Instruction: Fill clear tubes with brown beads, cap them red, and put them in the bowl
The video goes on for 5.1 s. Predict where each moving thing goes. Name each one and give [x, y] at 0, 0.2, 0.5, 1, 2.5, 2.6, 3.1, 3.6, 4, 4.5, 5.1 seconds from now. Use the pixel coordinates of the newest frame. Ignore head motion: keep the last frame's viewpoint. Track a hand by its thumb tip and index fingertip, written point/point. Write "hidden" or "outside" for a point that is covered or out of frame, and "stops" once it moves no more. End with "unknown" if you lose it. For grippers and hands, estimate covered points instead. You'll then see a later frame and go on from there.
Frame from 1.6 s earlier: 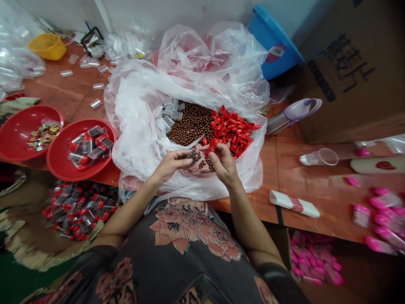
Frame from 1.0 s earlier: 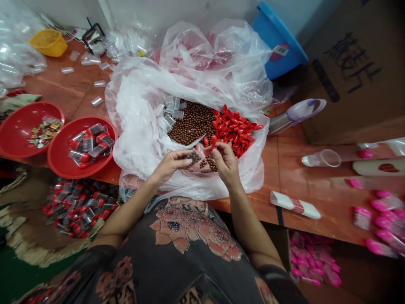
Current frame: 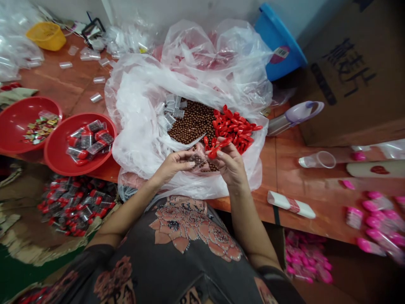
clear plastic tube: [196, 160] [197, 160] [196, 160] [197, 161] [200, 162] [200, 162] [197, 161] [199, 164] [196, 168] [189, 171] hidden
red cap: [212, 154] [207, 153] [202, 153] [203, 156] [206, 159] [206, 159] [203, 158] [202, 157] [200, 159] [191, 162] hidden
left hand: [196, 165]/[198, 154] [197, 167]/[199, 155] [197, 166]/[200, 157] [198, 166]/[200, 157] [202, 168]/[206, 160] [202, 168]/[206, 160] [201, 167]/[203, 148] [202, 168]/[197, 145] [198, 158]/[199, 148] [192, 154]/[198, 151] [149, 117]/[152, 112]
right hand: [217, 152]/[219, 139] [213, 154]/[218, 152] [204, 160]/[205, 151] [206, 166]/[208, 158] [207, 171]/[209, 160] [207, 171]/[208, 160] [214, 162]/[217, 155] [193, 173]/[202, 147] [191, 175]/[196, 152] [181, 178]/[188, 159] [203, 157]/[201, 151]

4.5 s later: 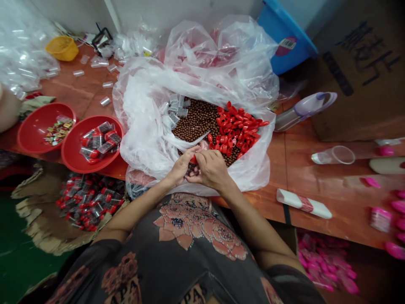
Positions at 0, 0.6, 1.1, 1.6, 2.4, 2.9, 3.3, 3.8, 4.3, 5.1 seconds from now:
clear plastic tube: hidden hidden hidden hidden [191, 125] [200, 115] [200, 116] [201, 123] [198, 137] [202, 151]
left hand: [195, 151]/[201, 149] [152, 116]/[155, 112] [175, 120]/[176, 122] [199, 141]/[199, 137] [194, 125]/[190, 121] [201, 116]/[196, 114] [202, 116]/[198, 112] [202, 125]/[199, 118] [199, 142]/[198, 133] [205, 153]/[209, 146]
right hand: [184, 175]/[192, 157] [207, 155]/[204, 149] [212, 147]/[211, 138] [200, 140]/[197, 134] [208, 163]/[204, 152] [206, 162]/[203, 151] [218, 153]/[212, 149] [210, 146]/[209, 140] [217, 143]/[215, 136] [213, 148]/[212, 144]

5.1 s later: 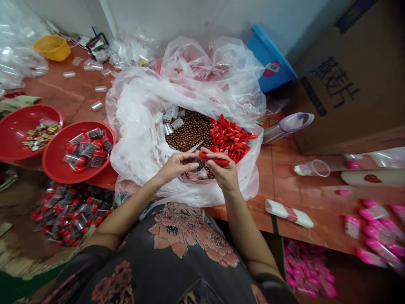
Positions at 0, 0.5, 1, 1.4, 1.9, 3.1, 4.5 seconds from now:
clear plastic tube: [197, 163] [201, 167] [202, 166] [199, 164] [192, 171] hidden hidden
red cap: [203, 156] [206, 158] [208, 160] [205, 158] [197, 162] hidden hidden
left hand: [200, 165]/[204, 158] [203, 167]/[207, 161] [203, 168]/[208, 153] [200, 168]/[203, 153] [194, 152]/[200, 152] [86, 128]/[91, 131] [203, 135]/[198, 134]
right hand: [207, 161]/[207, 156] [211, 167]/[206, 156] [228, 167]/[209, 152] [209, 163]/[207, 153] [186, 179]/[197, 155] [197, 171]/[195, 162] [205, 169]/[203, 161]

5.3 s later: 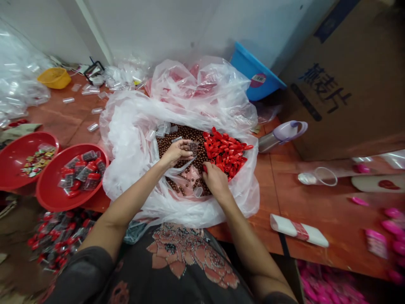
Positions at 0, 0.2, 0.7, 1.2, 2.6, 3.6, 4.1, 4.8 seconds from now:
clear plastic tube: [190, 148] [189, 155] [191, 177] [189, 184] [191, 193] [189, 195] [184, 198] hidden
red cap: [205, 168] [211, 165] [207, 172] [194, 177] [194, 183] [191, 185] [187, 188] hidden
left hand: [192, 155]/[191, 143] [190, 163]/[191, 150] [191, 183]/[192, 173] [191, 190]/[194, 177] [187, 174]/[202, 185] [184, 174]/[201, 177] [186, 179]/[194, 179] [150, 141]/[158, 137]
right hand: [206, 172]/[203, 165] [208, 167]/[210, 159] [214, 173]/[215, 167] [204, 187]/[196, 182] [189, 201]/[194, 178] [189, 197]/[192, 177] [178, 202]/[184, 179] [208, 182]/[202, 179]

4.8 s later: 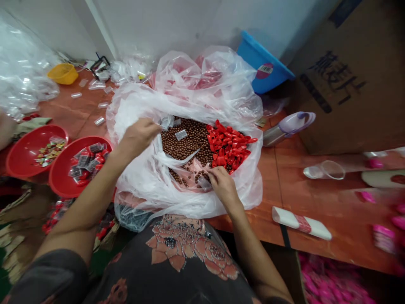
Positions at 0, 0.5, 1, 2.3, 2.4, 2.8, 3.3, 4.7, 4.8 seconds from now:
clear plastic tube: hidden hidden [182, 147] [197, 143] [195, 151] [192, 169] [195, 176] [182, 173] [182, 173]
red cap: hidden hidden [220, 171] [222, 172] [221, 168] [211, 166] [201, 172] [184, 168] [184, 167]
left hand: [155, 131]/[161, 128] [176, 144]/[179, 138] [182, 148]/[181, 148] [199, 145]/[199, 139] [197, 154]/[198, 146] [195, 176]/[197, 168] [198, 181]/[200, 174] [181, 162]/[187, 160] [179, 162]/[187, 160]
right hand: [210, 173]/[205, 171] [217, 163]/[216, 157] [217, 172]/[216, 168] [219, 173]/[224, 167] [219, 171]/[223, 165] [214, 171]/[220, 166] [207, 179]/[204, 171] [203, 157]/[200, 157] [204, 157]/[203, 157]

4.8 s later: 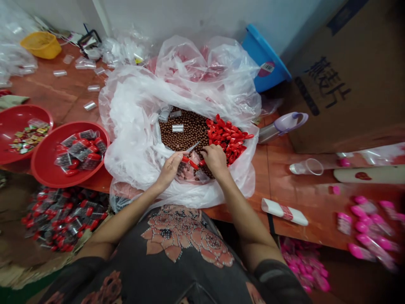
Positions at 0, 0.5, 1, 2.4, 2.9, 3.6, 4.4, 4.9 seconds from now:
clear plastic tube: [178, 128] [178, 128] [178, 128] [178, 128] [180, 129] [193, 125] [186, 138] [200, 134]
clear plastic tube: [201, 175] hidden hidden [200, 174] [201, 177] [208, 174] [204, 173] [209, 170]
left hand: [181, 153]/[188, 152] [185, 155]/[194, 155] [187, 154]/[196, 153] [58, 127]/[71, 128] [181, 132]/[183, 130] [198, 131]/[195, 125] [191, 137]/[188, 134] [204, 134]/[205, 130]
right hand: [203, 150]/[201, 151] [192, 160]/[188, 159] [206, 165]/[207, 161] [199, 174]/[198, 169] [201, 180]/[199, 169] [206, 174]/[209, 171] [207, 175]/[206, 171] [213, 172]/[211, 165]

